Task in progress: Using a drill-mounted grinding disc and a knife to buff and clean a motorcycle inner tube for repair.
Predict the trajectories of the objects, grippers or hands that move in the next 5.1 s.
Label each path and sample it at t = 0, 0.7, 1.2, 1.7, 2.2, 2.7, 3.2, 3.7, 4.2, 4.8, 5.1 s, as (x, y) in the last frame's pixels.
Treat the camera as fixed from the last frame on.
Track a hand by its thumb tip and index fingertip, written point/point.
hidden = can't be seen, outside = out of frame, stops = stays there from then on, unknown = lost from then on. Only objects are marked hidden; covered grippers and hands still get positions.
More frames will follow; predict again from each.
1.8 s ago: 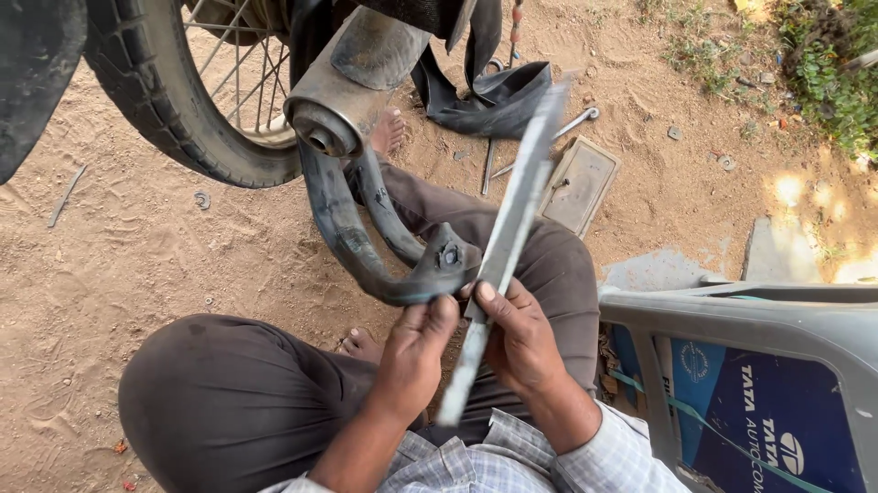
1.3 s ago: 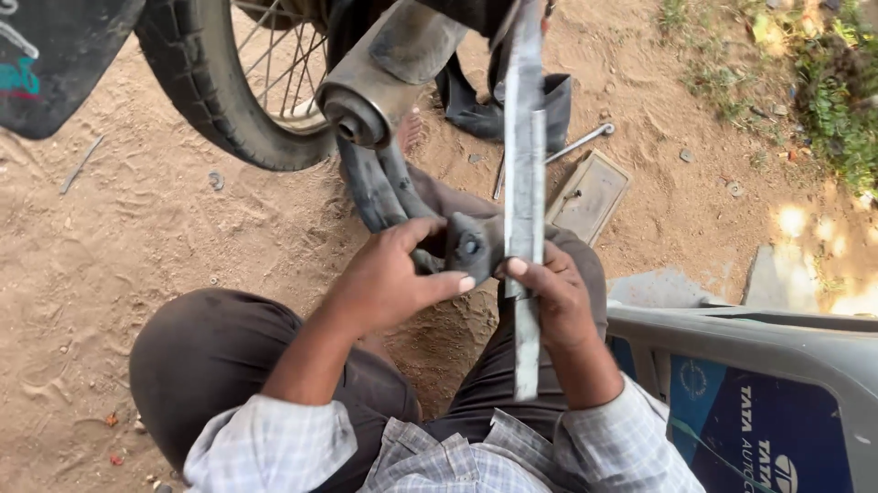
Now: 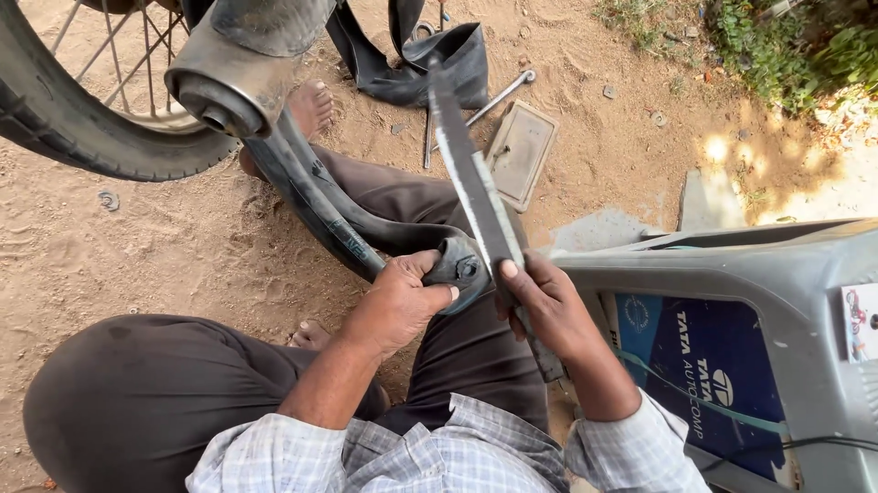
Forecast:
long steel knife: (487, 219) (480, 224) (445, 229) (447, 235) (442, 197) (422, 193) (395, 185) (356, 239) (384, 277) (430, 261) (429, 264)
black rubber inner tube with a hole: (377, 240) (372, 235) (337, 248) (346, 311) (300, 327) (328, 233) (273, 272) (232, 259) (294, 247) (349, 224) (347, 220)
left hand: (458, 293)/(473, 275) (451, 286)/(464, 261) (371, 337)/(379, 292) (252, 211)/(241, 208) (143, 291)/(91, 284) (353, 306)/(334, 241) (290, 321)/(295, 295) (269, 311)/(257, 280) (336, 290)/(340, 266) (391, 237)/(394, 234) (381, 220)/(383, 216)
right hand: (508, 263)/(496, 277) (498, 260)/(488, 275) (421, 265)/(426, 261) (418, 268)/(428, 254) (398, 254)/(413, 233) (390, 243)/(398, 223) (360, 250)/(368, 227) (357, 298)/(350, 293) (388, 305)/(379, 304) (426, 281)/(416, 276) (429, 281)/(422, 285)

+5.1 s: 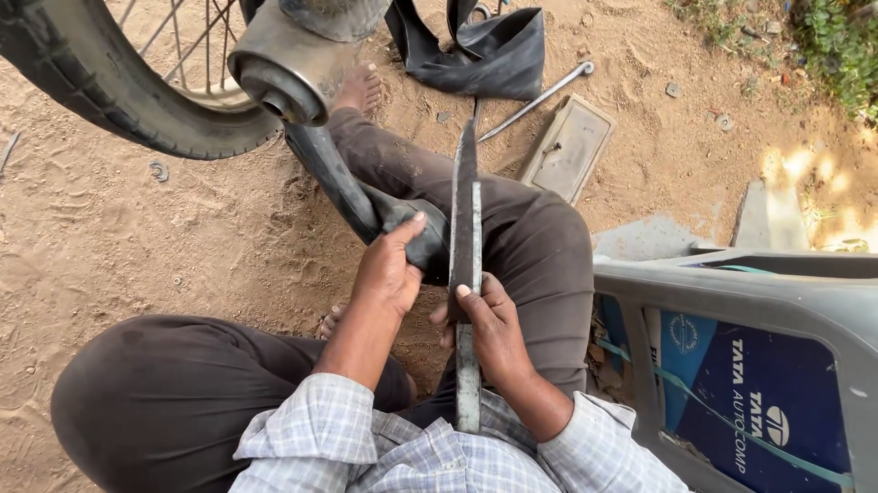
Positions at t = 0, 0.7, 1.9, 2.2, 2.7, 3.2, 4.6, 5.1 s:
long steel knife: (465, 267) (460, 271) (431, 267) (420, 267) (404, 234) (445, 202) (461, 233) (363, 215)
black rubber inner tube with a hole: (384, 212) (378, 199) (335, 247) (329, 252) (343, 252) (342, 257) (319, 281) (292, 325)
left hand: (419, 216)/(421, 211) (423, 196)/(436, 196) (348, 259)/(358, 251) (355, 284)/(360, 268) (390, 293)/(398, 288) (383, 296)/(392, 285) (327, 296)/(334, 342) (158, 347)/(218, 305)
right hand: (464, 285)/(455, 288) (459, 290)/(451, 290) (451, 304)/(437, 309) (431, 311)/(424, 309) (387, 291)/(394, 261) (400, 288)/(414, 269) (427, 315)/(436, 293) (355, 314)/(348, 288)

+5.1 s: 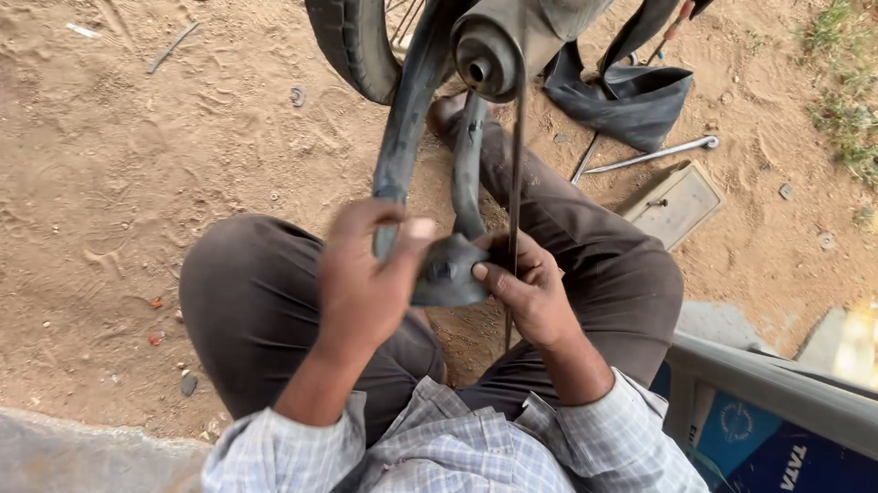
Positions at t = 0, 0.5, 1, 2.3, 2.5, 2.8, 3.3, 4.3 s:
long steel knife: (516, 185) (497, 234) (480, 226) (467, 259) (466, 256) (469, 251) (473, 240) (457, 219)
black rubber inner tube with a hole: (446, 257) (415, 237) (404, 175) (406, 160) (405, 161) (403, 159) (410, 171) (434, 180)
left hand: (424, 225)/(403, 218) (374, 251)/(399, 272) (363, 202)/(388, 188) (405, 208)/(423, 191) (408, 207)/(425, 192) (411, 208)/(426, 193) (423, 221)/(439, 212) (453, 254)/(461, 234)
right hand: (478, 270)/(474, 247) (456, 264)/(464, 245) (490, 267)/(473, 283) (472, 307)/(479, 328) (472, 305)/(479, 326) (475, 300)/(480, 325) (476, 285)/(475, 305) (483, 300)/(489, 291)

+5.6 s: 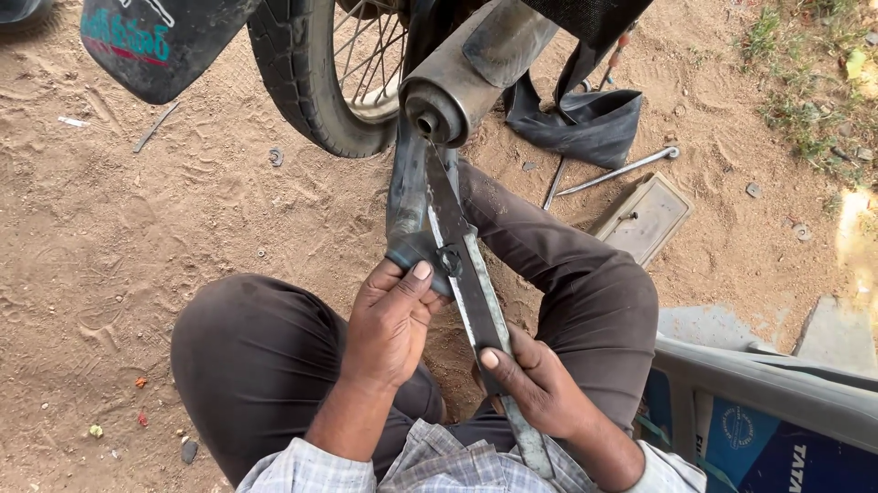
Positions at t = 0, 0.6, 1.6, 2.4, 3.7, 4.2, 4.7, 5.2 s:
long steel knife: (476, 299) (486, 317) (487, 304) (486, 283) (446, 251) (487, 277) (482, 270) (485, 303)
left hand: (419, 268)/(432, 268) (424, 266)/(440, 258) (436, 274)/(453, 262) (448, 284)/(464, 273) (443, 310)/(454, 295) (438, 282)/(447, 289) (436, 278)/(445, 287) (428, 269)/(440, 273)
right hand: (488, 351)/(477, 358) (502, 367)/(495, 379) (498, 349)/(481, 349) (491, 323)/(474, 324) (480, 354)/(484, 333) (489, 315)/(471, 310) (492, 310)/(476, 319) (496, 343)/(488, 354)

